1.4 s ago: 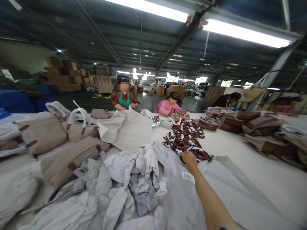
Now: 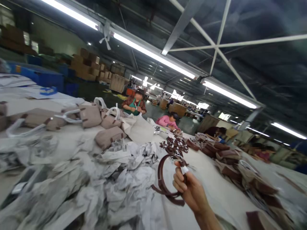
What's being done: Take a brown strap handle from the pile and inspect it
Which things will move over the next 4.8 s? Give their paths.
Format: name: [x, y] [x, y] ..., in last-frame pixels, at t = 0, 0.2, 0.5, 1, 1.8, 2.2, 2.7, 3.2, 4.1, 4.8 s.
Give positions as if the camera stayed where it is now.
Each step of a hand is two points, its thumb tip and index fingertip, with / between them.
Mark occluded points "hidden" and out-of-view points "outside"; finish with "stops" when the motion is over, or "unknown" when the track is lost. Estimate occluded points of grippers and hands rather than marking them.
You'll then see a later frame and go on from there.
brown leather strap: [169, 180] [139, 220] outside outside outside outside outside outside outside outside
small white paper wrapper: [184, 170] [162, 202] outside outside outside outside outside hidden hidden hidden
right hand: [184, 168]/[178, 163] [162, 203]/[155, 194] outside outside outside outside outside outside outside outside

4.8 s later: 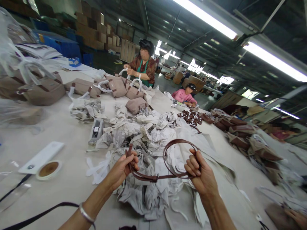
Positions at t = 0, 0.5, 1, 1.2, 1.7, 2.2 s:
brown leather strap: [164, 167] [159, 181] [159, 174] [159, 167] [159, 155] [161, 179]
right hand: [197, 151]/[190, 151] [205, 152]/[195, 151] [165, 157]/[160, 154] [172, 160]/[176, 147] [161, 168]/[160, 172] unknown

